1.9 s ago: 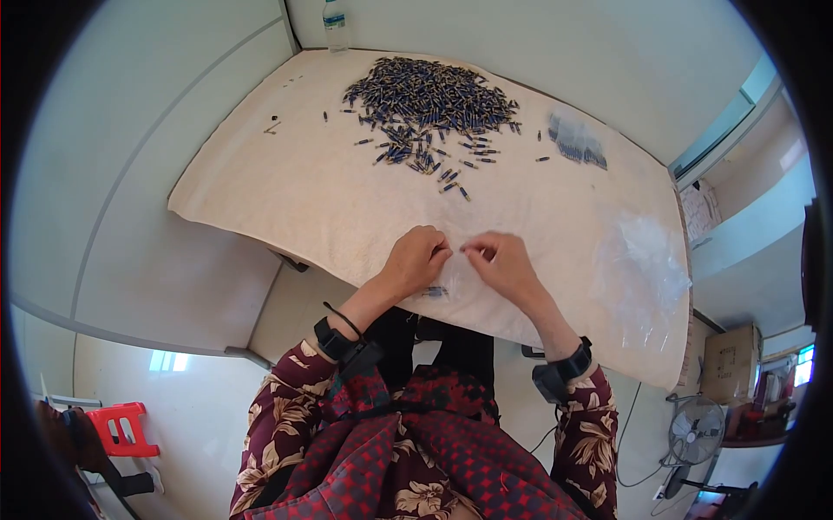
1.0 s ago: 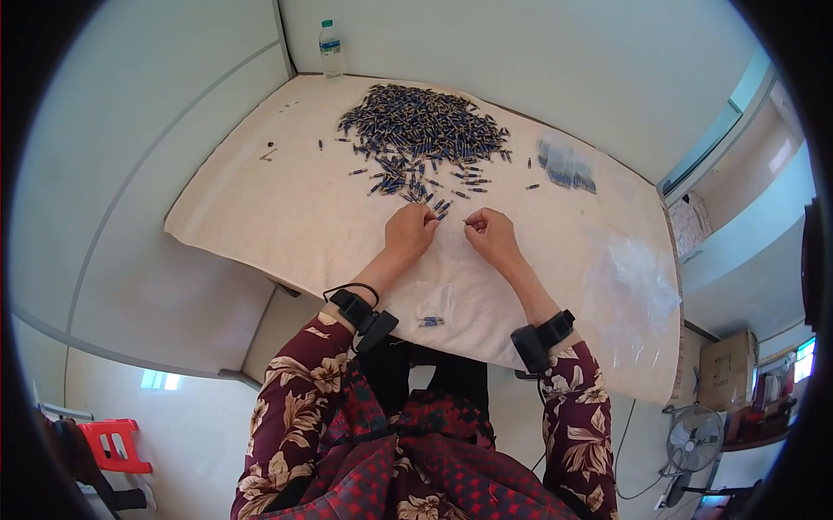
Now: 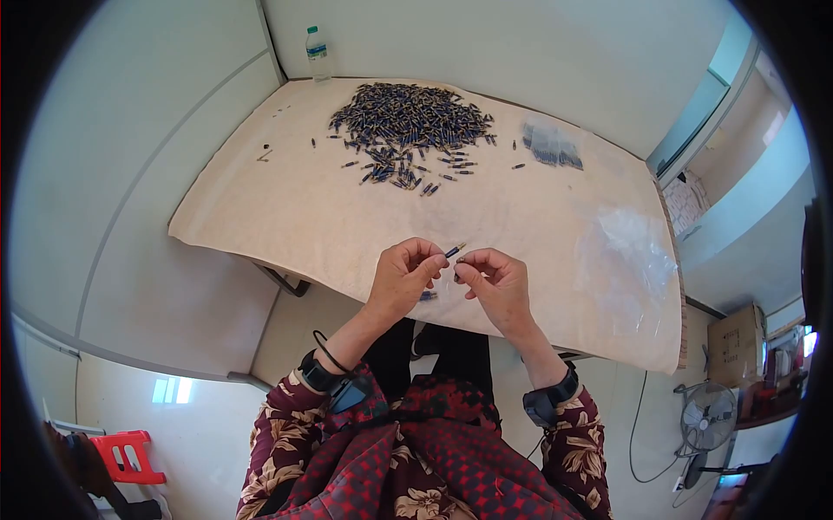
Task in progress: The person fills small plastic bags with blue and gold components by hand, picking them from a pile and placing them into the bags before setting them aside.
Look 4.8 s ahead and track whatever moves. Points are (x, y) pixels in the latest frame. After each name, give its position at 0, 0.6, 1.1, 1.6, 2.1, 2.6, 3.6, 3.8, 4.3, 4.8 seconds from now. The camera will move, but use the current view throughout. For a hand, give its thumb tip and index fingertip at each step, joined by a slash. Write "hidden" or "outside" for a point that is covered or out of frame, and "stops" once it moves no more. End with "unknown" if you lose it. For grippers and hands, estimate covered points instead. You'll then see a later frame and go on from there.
blue and gold component: (453, 251) (459, 264) (457, 273) (475, 272) (469, 280) (456, 278) hidden hidden hidden hidden
blue and gold component: (458, 272) (462, 278) (456, 279) (474, 278) (470, 285) (456, 283) hidden hidden hidden hidden
left hand: (441, 257)/(442, 260) (450, 269)/(447, 272) (444, 275)/(444, 279) (442, 258)/(446, 260) (434, 276)/(448, 277) (442, 276)/(443, 274) (441, 282)/(446, 281) (442, 281)/(446, 279) (440, 278)/(446, 276) (426, 301)/(431, 282)
right hand: (460, 267)/(457, 264) (464, 282)/(464, 262) (465, 281)/(464, 264) (485, 278)/(481, 269) (477, 282)/(473, 278) (461, 281)/(458, 278) (450, 294)/(450, 290) stops

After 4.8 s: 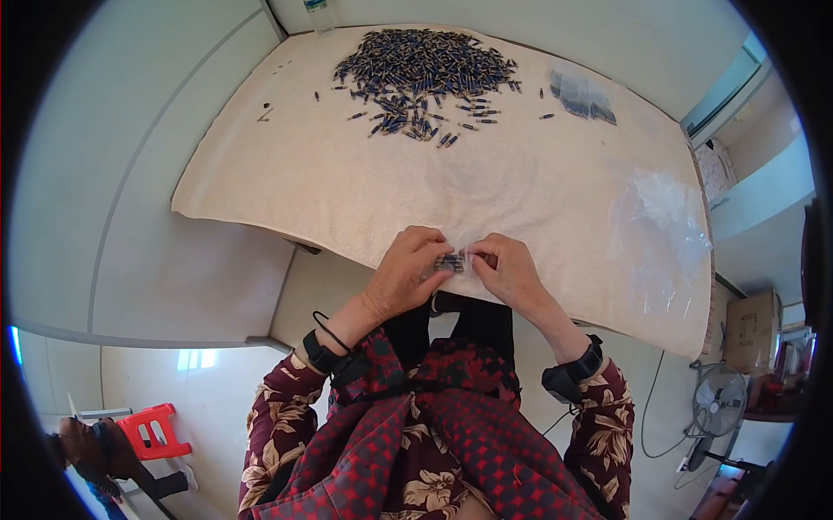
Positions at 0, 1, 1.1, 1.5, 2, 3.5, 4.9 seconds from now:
pair of blue and gold components: (448, 140) (448, 140) (448, 140) (443, 141) (458, 172) (471, 224) (481, 248)
left hand: (444, 270)/(450, 249) (447, 247)/(443, 239) (446, 246)/(441, 239) (447, 247)/(441, 241) (430, 215)/(429, 205) (455, 226)/(456, 226) (464, 247)/(465, 245)
right hand: (475, 259)/(468, 252) (472, 146)/(466, 140) (462, 139)/(455, 131) (452, 141)/(449, 138) (462, 179)/(462, 173) (482, 229)/(476, 213) (492, 249)/(491, 250)

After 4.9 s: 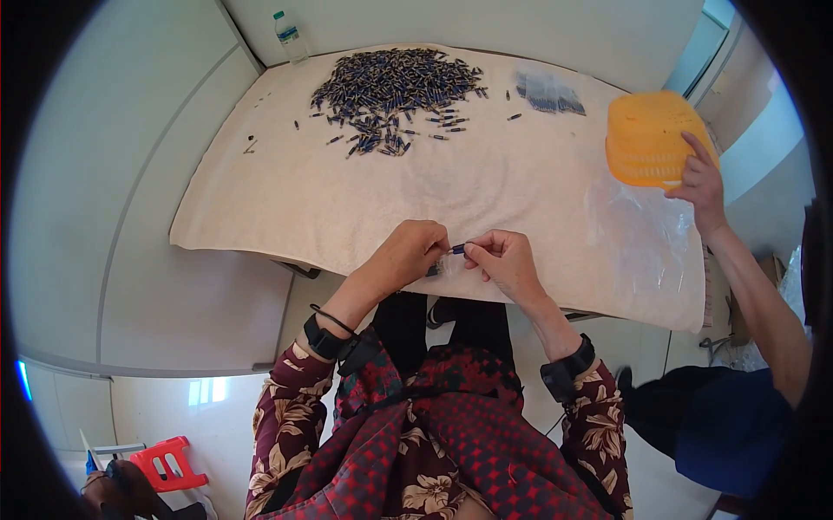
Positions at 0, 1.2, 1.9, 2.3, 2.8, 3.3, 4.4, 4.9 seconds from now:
left hand: (441, 250)/(441, 248) (442, 248)/(442, 247) (419, 284)/(421, 267) (417, 280)/(421, 264) (416, 281)/(420, 264) (413, 279)/(411, 266) (412, 244)/(412, 217) (368, 144)/(363, 140)
right hand: (468, 248)/(467, 249) (455, 249)/(453, 251) (452, 252)/(452, 253) (447, 249)/(446, 252) (446, 249)/(445, 251) (442, 254)/(445, 258) (461, 148)/(458, 146) (420, 131)/(419, 128)

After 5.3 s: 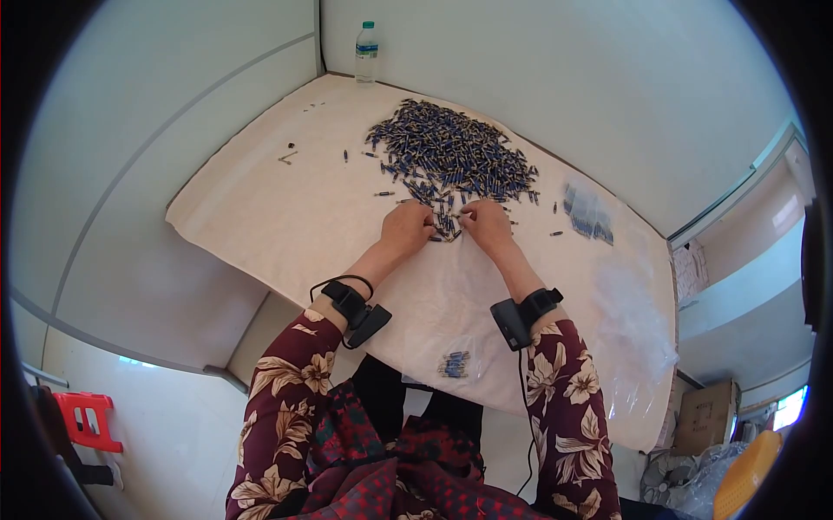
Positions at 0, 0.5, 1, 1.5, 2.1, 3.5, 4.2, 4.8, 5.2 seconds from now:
blue and gold component: (458, 217) (488, 251) (527, 347) (518, 366) (503, 348) (474, 345) hidden hidden hidden
blue and gold component: hidden (472, 266) (529, 366) (525, 381) (508, 360) hidden hidden hidden hidden
left hand: (431, 230)/(427, 226) (470, 256)/(476, 263) (529, 358)/(530, 359) (523, 384)/(525, 381) (466, 343)/(484, 346) (452, 373)/(451, 361) (452, 372)/(456, 363) (451, 372)/(454, 363) (451, 369)/(464, 354)
right hand: (467, 215)/(467, 208) (493, 253)/(487, 249) (543, 364)/(536, 353) (535, 387)/(530, 373) (521, 356)/(517, 354) (487, 356)/(485, 356) (482, 354)/(479, 351) stops

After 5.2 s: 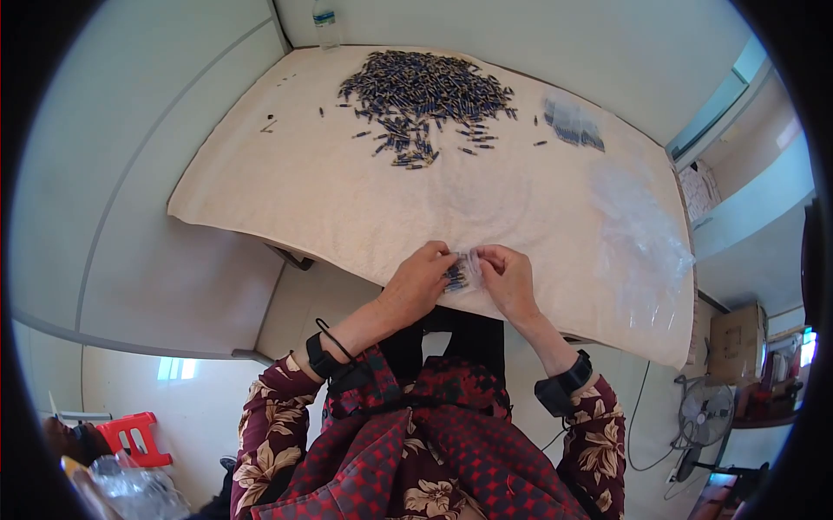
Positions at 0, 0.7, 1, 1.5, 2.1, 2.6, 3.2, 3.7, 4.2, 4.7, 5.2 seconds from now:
blue and gold component: hidden hidden hidden (418, 159) (468, 239) (512, 288) (556, 292) (547, 312) (507, 262) (491, 252) (482, 245)
blue and gold component: hidden hidden hidden hidden (499, 210) (525, 290) (559, 294) (547, 316) (505, 267) (490, 256) (482, 249)
left hand: (445, 280)/(455, 261) (406, 158)/(411, 149) (413, 160)/(413, 154) (416, 159)/(413, 160) (468, 226)/(470, 233) (507, 280)/(504, 281) (548, 292)/(542, 286) (534, 313)/(530, 312) (449, 242)/(466, 233) (465, 247)/(470, 245) (467, 251)/(472, 248)
right hand: (477, 263)/(473, 257) (470, 183)/(466, 177) (463, 160)/(458, 152) (437, 159)/(436, 153) (503, 212)/(501, 204) (532, 291)/(533, 280) (562, 297)/(564, 288) (557, 314)/(559, 307) (517, 267)/(515, 267) (500, 254)/(497, 254) (486, 249)/(485, 249)

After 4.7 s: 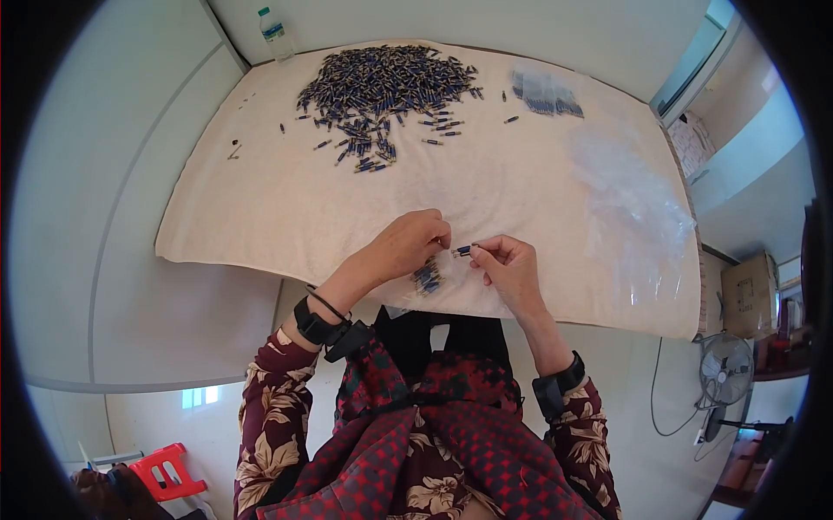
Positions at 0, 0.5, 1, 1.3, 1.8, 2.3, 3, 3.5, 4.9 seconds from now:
blue and gold component: (465, 248) (456, 243) (445, 248) (443, 248) hidden hidden hidden hidden hidden
blue and gold component: (465, 253) (455, 246) (445, 252) (443, 252) hidden hidden hidden hidden hidden
left hand: (438, 247)/(442, 245) (438, 251)/(443, 248) (409, 272)/(410, 253) (409, 283)/(409, 261) (408, 283)/(411, 265) (407, 282)/(411, 264) (408, 281)/(409, 259) (408, 282)/(410, 258) (419, 251)/(414, 251)
right hand: (474, 250)/(473, 250) (459, 246)/(459, 246) (453, 250)/(453, 251) (452, 251)/(452, 252) (447, 252)/(447, 252) (439, 251)/(438, 251) (438, 253)/(440, 249) (439, 255)/(437, 252) (454, 246)/(456, 239)

